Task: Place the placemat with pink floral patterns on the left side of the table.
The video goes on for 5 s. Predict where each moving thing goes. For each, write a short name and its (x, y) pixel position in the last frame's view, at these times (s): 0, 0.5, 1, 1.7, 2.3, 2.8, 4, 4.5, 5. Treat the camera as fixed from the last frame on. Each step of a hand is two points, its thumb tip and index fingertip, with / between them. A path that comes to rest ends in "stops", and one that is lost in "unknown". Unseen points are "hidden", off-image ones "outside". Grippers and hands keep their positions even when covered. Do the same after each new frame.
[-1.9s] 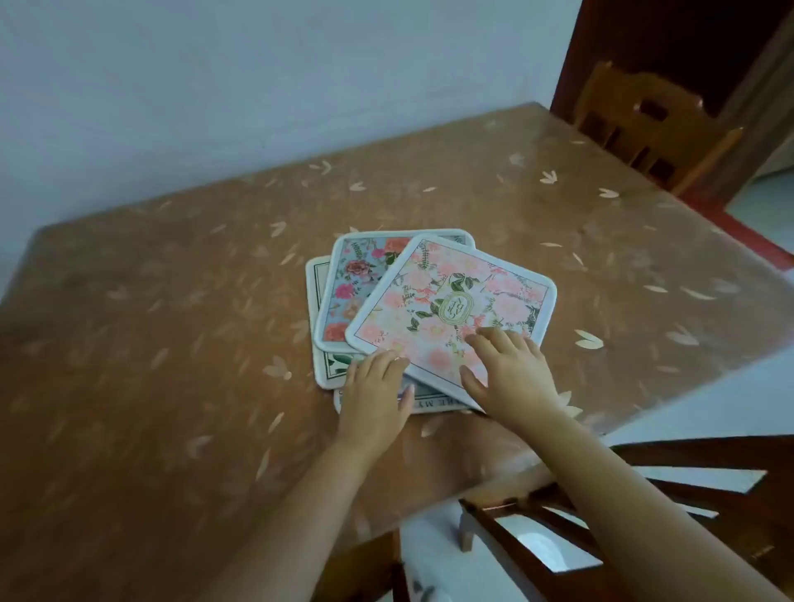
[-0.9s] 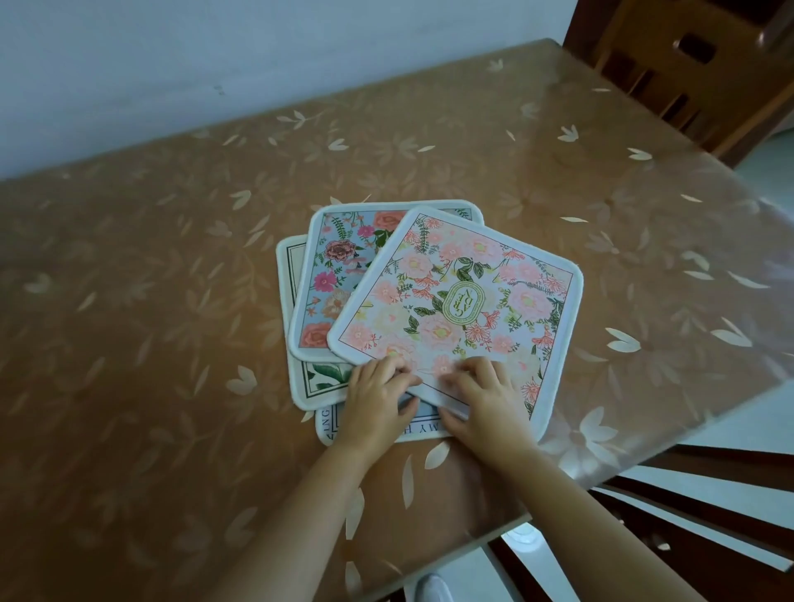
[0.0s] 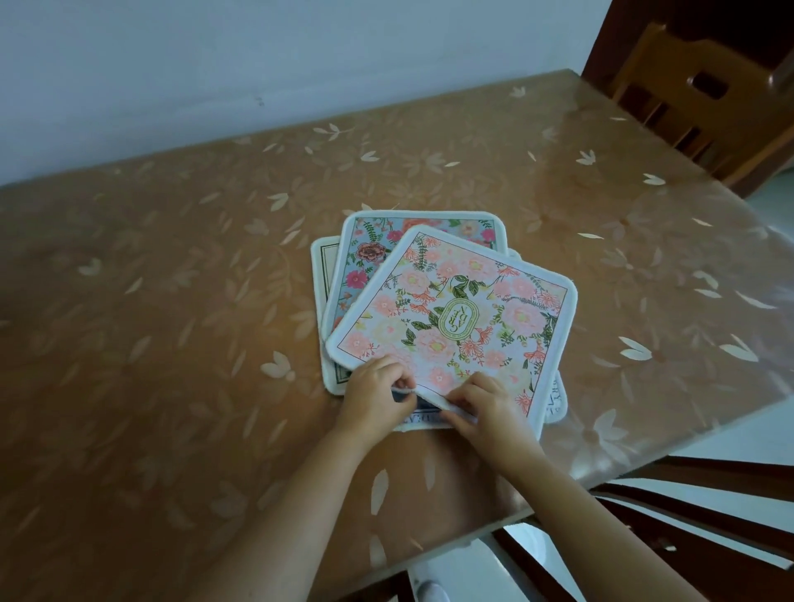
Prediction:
pink floral placemat: (458, 319) (332, 367) (154, 444) (139, 455) (117, 471) (103, 477) (117, 481) (151, 460) (164, 459)
left hand: (406, 395)/(409, 391) (287, 465)/(284, 465) (112, 574)/(102, 573) (106, 599)/outside outside outside outside outside outside
right hand: (443, 408)/(448, 396) (327, 461)/(332, 452) (149, 553)/(160, 540) (184, 579)/(181, 564) outside (166, 589)/(160, 576) outside/(131, 599) (213, 580)/(206, 559) (215, 590)/(213, 580)

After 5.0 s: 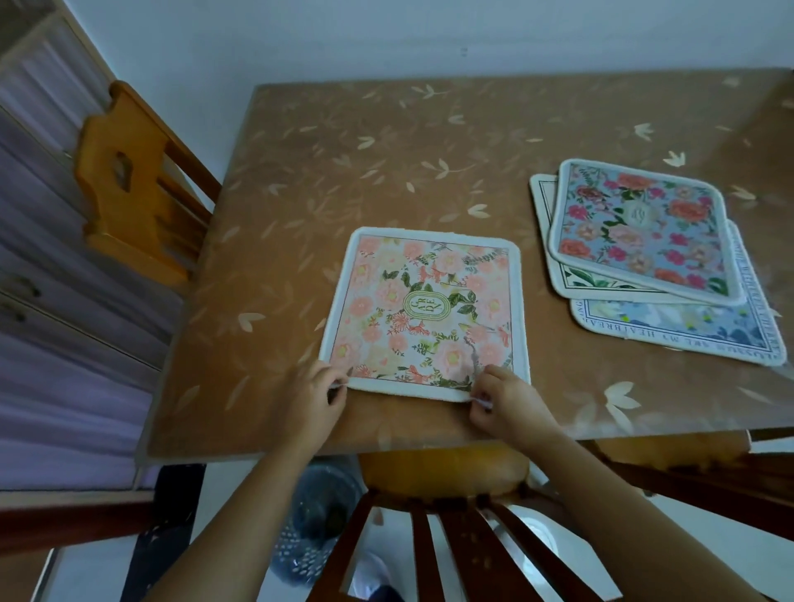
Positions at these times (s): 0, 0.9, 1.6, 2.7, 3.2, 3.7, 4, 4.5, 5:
pink floral placemat: (427, 307) (431, 311) (415, 306) (387, 321) (407, 316) (435, 314) stops
left hand: (342, 391)/(346, 386) (508, 428)/(499, 406) (429, 421)/(433, 419) (356, 427)/(353, 424) (361, 424)/(362, 416) (381, 414)/(380, 408) stops
right hand: (480, 402)/(478, 396) (517, 418)/(516, 397) (486, 404)/(481, 381) (451, 411)/(444, 399) (491, 400)/(487, 394) (515, 411)/(516, 403) (517, 412)/(515, 405) (513, 403)/(511, 396) (511, 400)/(509, 394)

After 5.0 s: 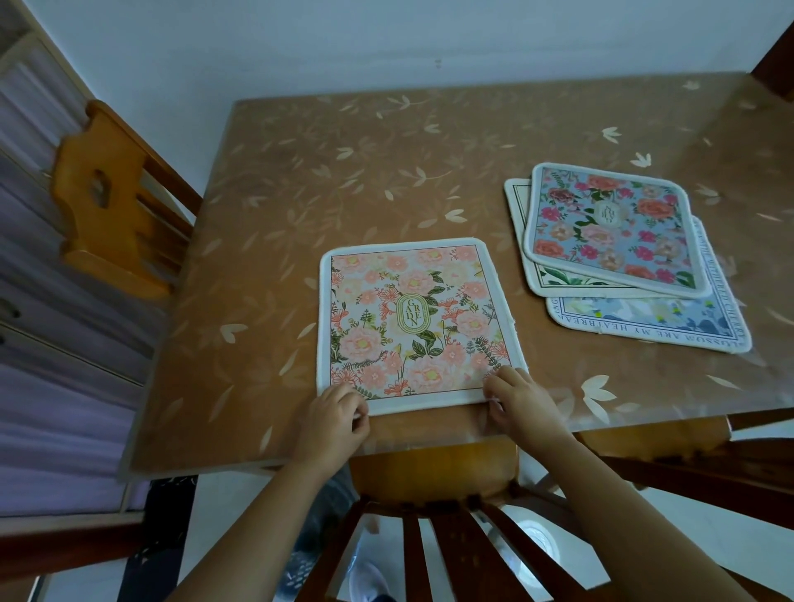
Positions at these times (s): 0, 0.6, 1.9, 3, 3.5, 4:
left hand: (361, 418)/(362, 417) (369, 416)/(363, 415) (382, 416)/(370, 401) (678, 472)/(643, 416) outside outside
right hand: (491, 397)/(489, 392) (489, 404)/(489, 395) (486, 407)/(486, 393) (714, 465)/(703, 409) outside outside

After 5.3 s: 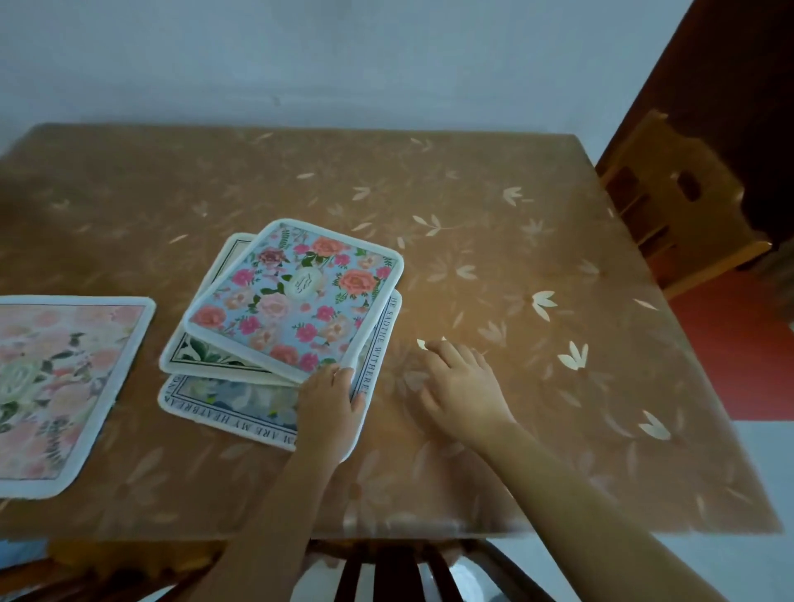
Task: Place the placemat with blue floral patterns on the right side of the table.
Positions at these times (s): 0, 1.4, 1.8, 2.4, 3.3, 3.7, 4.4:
blue placemat with pink roses: (301, 287) (345, 337) (349, 348) (482, 347) (584, 346) (563, 304) (554, 296)
left hand: (358, 389)/(348, 377) (352, 446)/(354, 444) (347, 476)/(347, 470) (468, 453)/(473, 450) (610, 421)/(627, 418) (582, 341)/(599, 335) (588, 333)/(601, 325)
right hand: (424, 384)/(424, 356) (409, 416)/(403, 402) (417, 412)/(411, 407) (544, 423)/(542, 416) (677, 418)/(665, 405) (646, 333)/(637, 323) (627, 304)/(625, 301)

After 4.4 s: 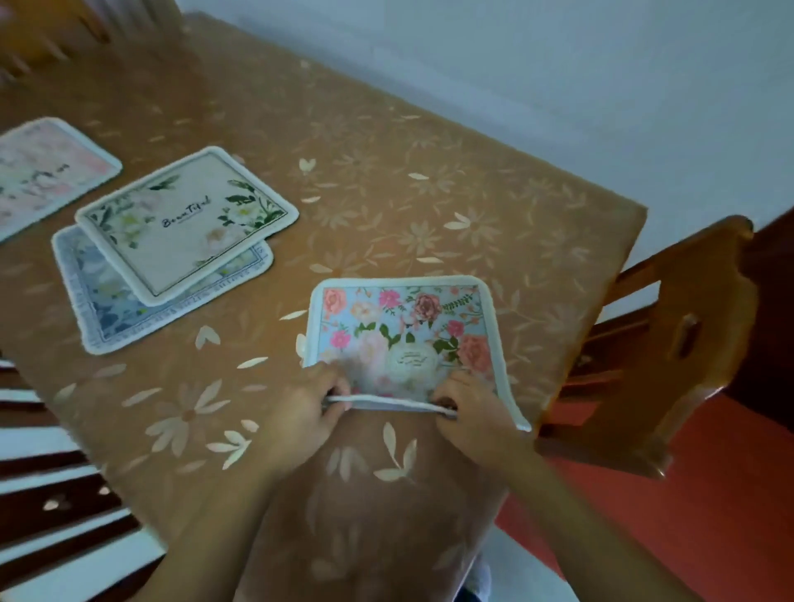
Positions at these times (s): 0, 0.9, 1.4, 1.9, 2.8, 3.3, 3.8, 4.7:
blue placemat with pink roses: (409, 356) (410, 367) (412, 362) (413, 364) (475, 274) (481, 261) (481, 270) (475, 284)
left hand: (340, 402)/(342, 400) (447, 439)/(435, 427) (516, 419)/(494, 416) (512, 423)/(496, 419) (515, 357)/(505, 356) (520, 349)/(511, 342) (518, 359)/(512, 362) (516, 385)/(516, 382)
right hand: (436, 410)/(434, 405) (478, 386)/(468, 367) (511, 365)/(497, 359) (506, 360)/(498, 356) (545, 316)/(543, 312) (563, 279)/(558, 277) (561, 289)/(558, 290) (560, 295)/(555, 296)

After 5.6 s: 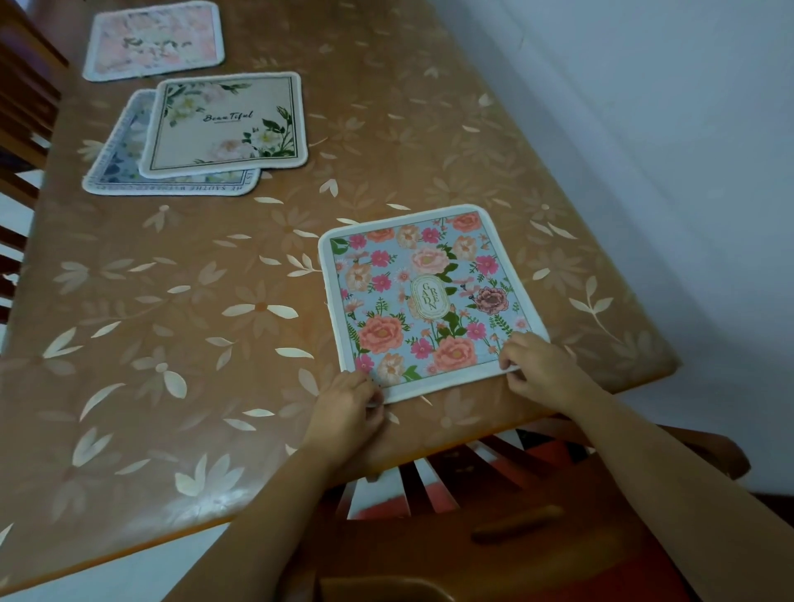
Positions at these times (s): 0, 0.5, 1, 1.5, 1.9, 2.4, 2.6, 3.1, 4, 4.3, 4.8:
left hand: (376, 410)/(373, 407) (389, 413)/(379, 413) (381, 427)/(378, 421) (379, 425)/(377, 421) (382, 423)/(378, 423) (377, 413)/(371, 393) (352, 398)/(349, 374) (177, 484)/(169, 441) outside outside outside
right hand: (514, 370)/(506, 367) (516, 375)/(511, 371) (518, 375)/(512, 374) (517, 378)/(513, 376) (518, 378)/(513, 374) (508, 370)/(507, 355) (485, 365)/(492, 345) (255, 434)/(265, 394) outside outside outside

